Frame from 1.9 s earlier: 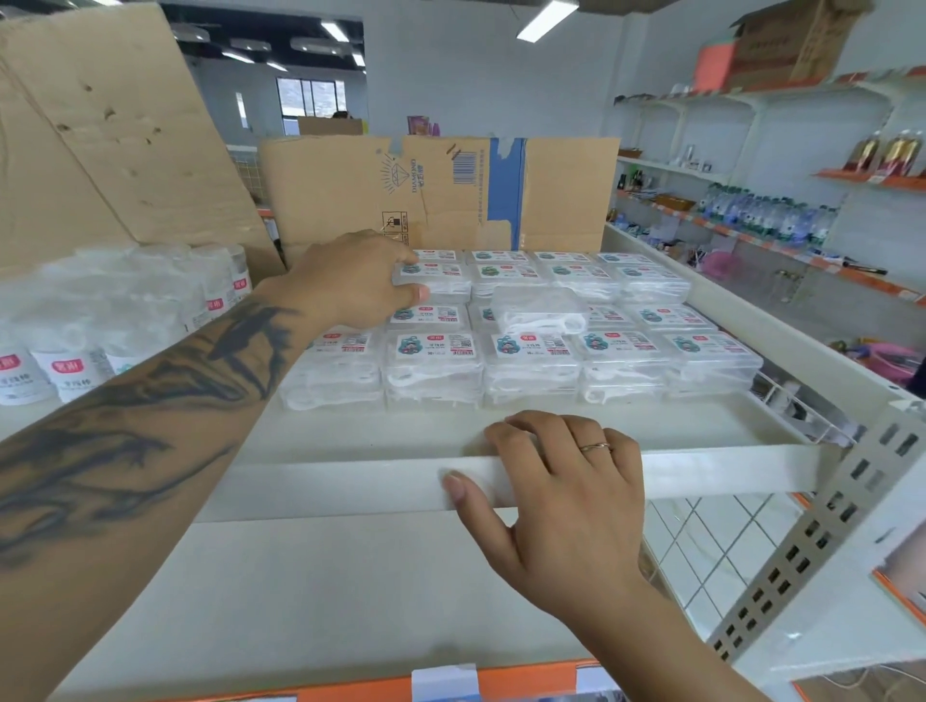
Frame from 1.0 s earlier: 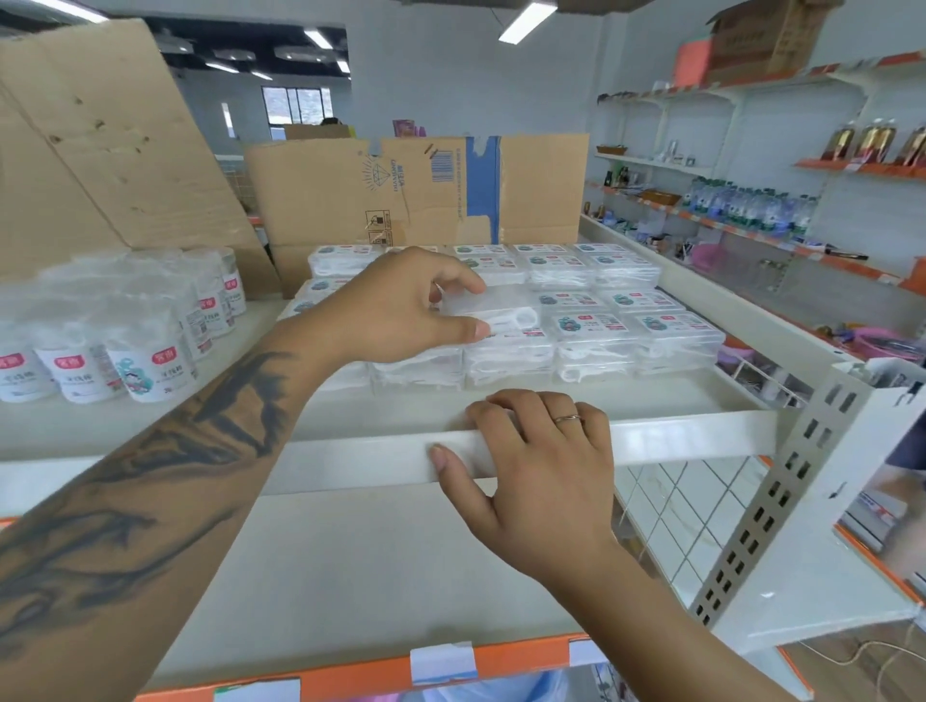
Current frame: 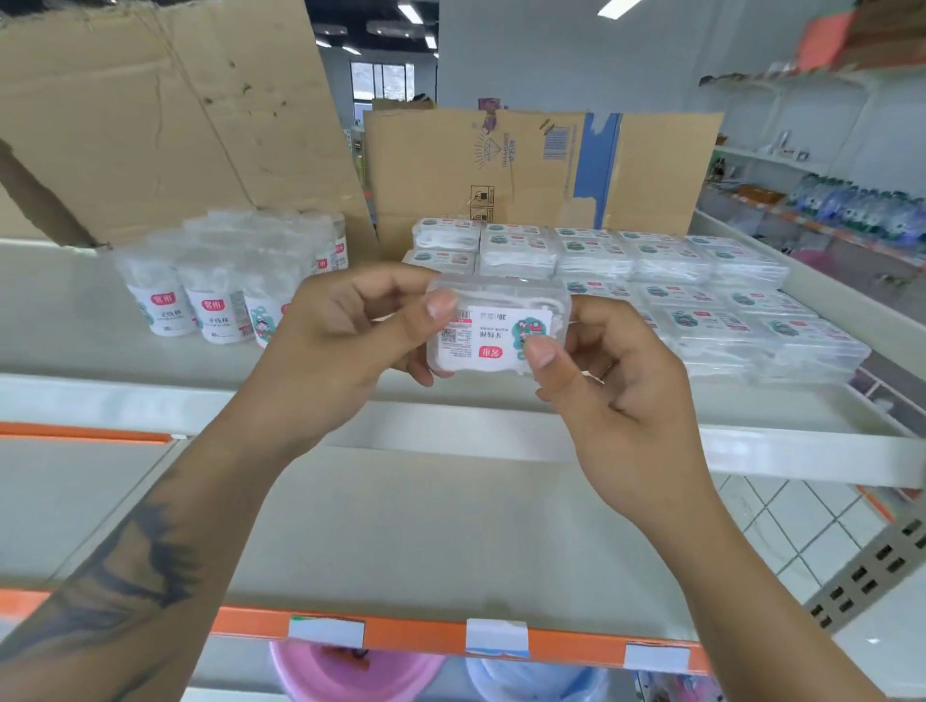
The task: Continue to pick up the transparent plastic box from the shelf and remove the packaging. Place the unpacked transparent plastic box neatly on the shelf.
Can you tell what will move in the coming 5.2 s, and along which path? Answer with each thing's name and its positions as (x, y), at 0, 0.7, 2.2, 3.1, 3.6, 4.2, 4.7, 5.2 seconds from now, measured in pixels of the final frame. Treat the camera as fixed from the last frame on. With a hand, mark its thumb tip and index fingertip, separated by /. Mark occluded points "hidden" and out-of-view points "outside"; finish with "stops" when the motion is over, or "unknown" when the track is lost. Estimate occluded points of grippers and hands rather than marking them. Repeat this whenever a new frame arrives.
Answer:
transparent plastic floss box: (496, 327) (525, 357) (443, 239) (451, 251) (451, 251) (451, 251) hidden hidden
left hand: (438, 300)/(453, 304) (495, 422)/(474, 290) (435, 250)/(424, 211) (476, 279)/(463, 234) (359, 533)/(367, 455) outside outside outside
right hand: (535, 341)/(541, 313) (549, 314)/(541, 304) (532, 345)/(551, 306) (527, 346)/(550, 304) (481, 523)/(522, 456) outside outside outside

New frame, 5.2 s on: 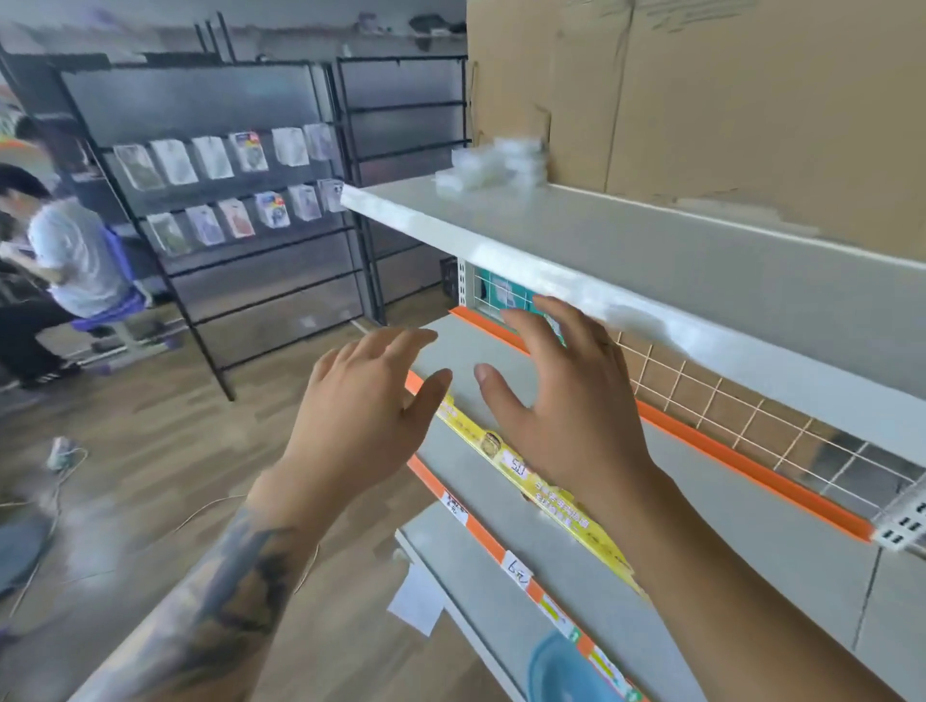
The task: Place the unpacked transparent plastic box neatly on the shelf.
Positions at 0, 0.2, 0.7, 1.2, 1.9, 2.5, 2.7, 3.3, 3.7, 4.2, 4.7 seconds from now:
transparent plastic floss box: (475, 161) (475, 161) (475, 161) (475, 161) (467, 159) (448, 134) (446, 150) (490, 376) outside hidden hidden
transparent plastic floss box: (519, 148) (519, 148) (519, 148) (514, 145) (523, 153) (534, 144) (544, 160) (664, 477) outside hidden hidden
left hand: (443, 373)/(430, 339) (438, 292)/(430, 265) (443, 156)/(442, 141) (470, 138)/(470, 129) (463, 163)/(473, 148) (451, 140)/(456, 119) (450, 160)/(458, 136) (489, 400)/(514, 360) outside unknown
right hand: (489, 365)/(510, 319) (483, 286)/(502, 253) (467, 164)/(492, 137) (490, 150)/(512, 133) (503, 154)/(518, 140) (502, 148)/(518, 123) (504, 164)/(520, 131) (577, 491)/(635, 444) outside unknown

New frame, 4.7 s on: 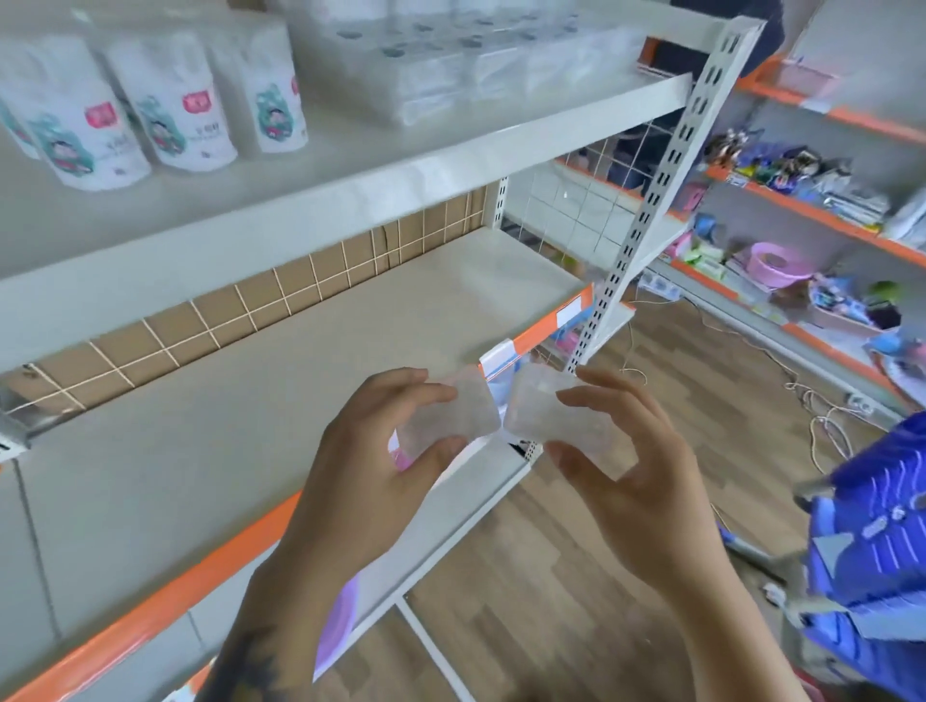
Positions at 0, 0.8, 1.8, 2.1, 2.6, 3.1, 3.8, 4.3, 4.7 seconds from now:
transparent plastic floss box: (449, 415) (645, 91) outside outside outside outside (495, 8) (496, 9) (511, 7)
transparent plastic floss box: (563, 412) (668, 73) outside outside outside outside outside (378, 9) (392, 1)
left hand: (456, 448)/(452, 403) (613, 131)/(602, 92) outside outside outside (607, 8)/outside (409, 21)/outside (383, 26)/outside (494, 25)/outside
right hand: (552, 450)/(561, 405) (657, 114)/(669, 64) outside outside outside outside (505, 21)/(467, 4) (506, 23)/(468, 3) (511, 24)/outside

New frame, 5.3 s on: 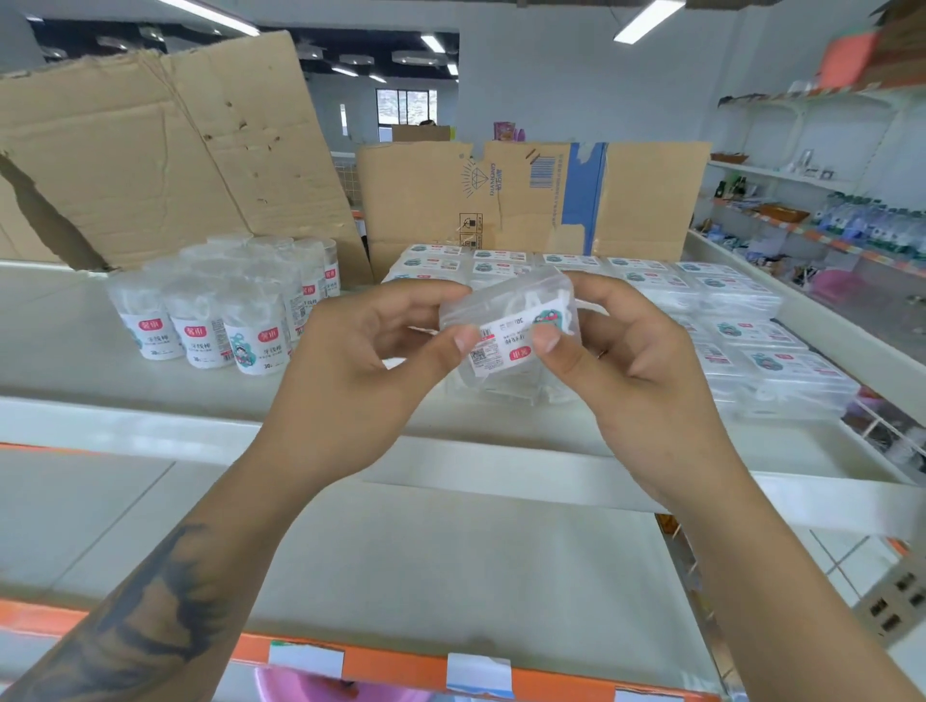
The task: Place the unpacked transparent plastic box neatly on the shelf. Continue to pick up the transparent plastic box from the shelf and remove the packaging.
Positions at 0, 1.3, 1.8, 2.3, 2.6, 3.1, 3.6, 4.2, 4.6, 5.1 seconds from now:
transparent plastic floss box: (509, 323) (508, 353) (497, 292) (492, 298) (495, 297) (495, 297) hidden hidden hidden hidden
left hand: (472, 336)/(467, 297) (478, 396)/(464, 309) (438, 451)/(421, 407) (434, 451)/(414, 412) (434, 453)/(409, 413) (196, 689)/(213, 575) outside outside outside outside
right hand: (539, 328)/(540, 290) (518, 390)/(516, 321) (504, 300)/(501, 278) (496, 309)/(491, 277) (479, 357)/(480, 309) (310, 646)/(348, 553) outside outside outside outside

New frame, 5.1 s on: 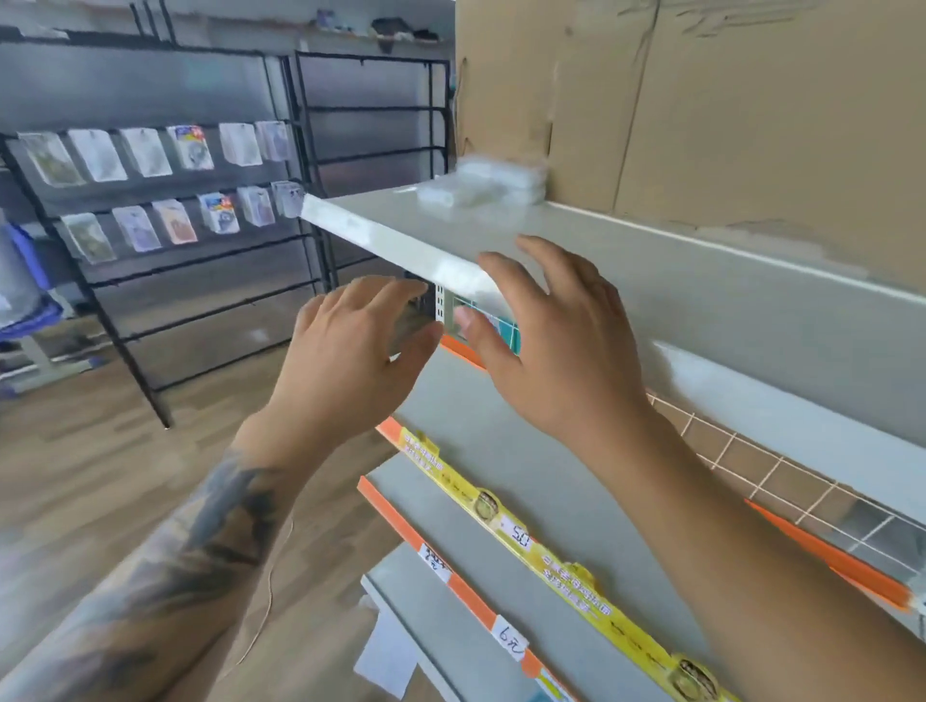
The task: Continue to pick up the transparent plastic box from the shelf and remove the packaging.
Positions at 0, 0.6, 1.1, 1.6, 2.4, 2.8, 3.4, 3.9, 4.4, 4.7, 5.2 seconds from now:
transparent plastic floss box: (453, 191) (453, 191) (459, 187) (454, 198) (439, 189) (384, 277) outside outside hidden hidden hidden
transparent plastic floss box: (518, 175) (518, 175) (517, 174) (527, 183) (529, 177) (505, 296) outside hidden hidden hidden hidden
left hand: (434, 325)/(419, 290) (411, 187)/(421, 170) (446, 189)/(471, 169) (437, 194)/(456, 188) (420, 192)/(440, 166) (353, 285)/(384, 248) outside outside unknown
right hand: (475, 307)/(497, 265) (419, 187)/(449, 176) (487, 173)/(512, 157) (502, 189)/(519, 172) (485, 188)/(508, 152) (436, 305)/(463, 256) outside unknown

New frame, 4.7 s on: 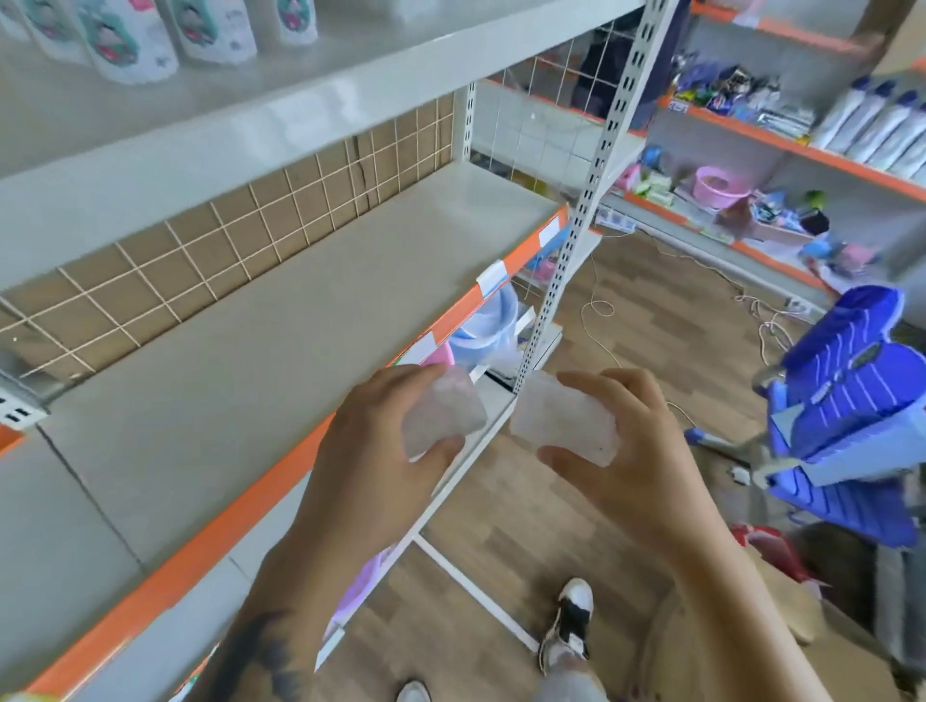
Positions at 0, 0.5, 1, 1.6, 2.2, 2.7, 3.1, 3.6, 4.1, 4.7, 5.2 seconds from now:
transparent plastic floss box: (443, 411) (551, 228) (599, 29) outside outside hidden hidden hidden outside outside outside
transparent plastic floss box: (564, 417) (652, 206) (660, 15) outside outside outside outside outside outside outside outside
left hand: (451, 444)/(442, 368) (564, 247)/(542, 191) (625, 49)/outside outside outside outside outside outside outside outside outside
right hand: (544, 459)/(558, 384) (628, 254)/(628, 199) (629, 72)/(632, 13) outside outside outside outside outside outside outside outside

